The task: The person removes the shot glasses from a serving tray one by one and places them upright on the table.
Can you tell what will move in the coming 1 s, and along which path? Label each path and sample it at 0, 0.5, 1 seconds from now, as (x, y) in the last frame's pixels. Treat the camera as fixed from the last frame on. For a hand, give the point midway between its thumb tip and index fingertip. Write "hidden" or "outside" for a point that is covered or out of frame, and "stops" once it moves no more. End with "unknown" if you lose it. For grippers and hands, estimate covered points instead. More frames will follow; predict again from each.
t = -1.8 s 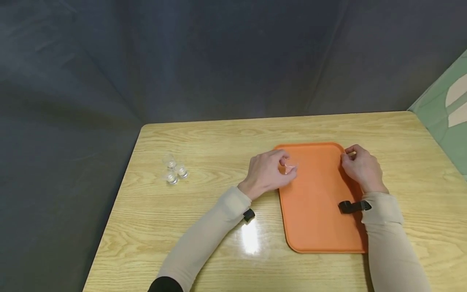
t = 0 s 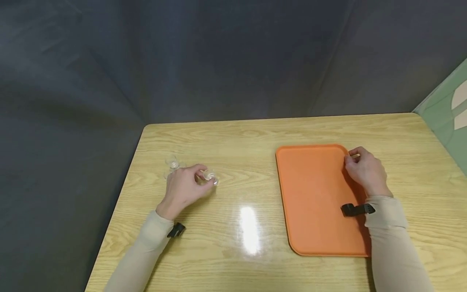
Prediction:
clear shot glass: hidden (193, 183) (181, 184)

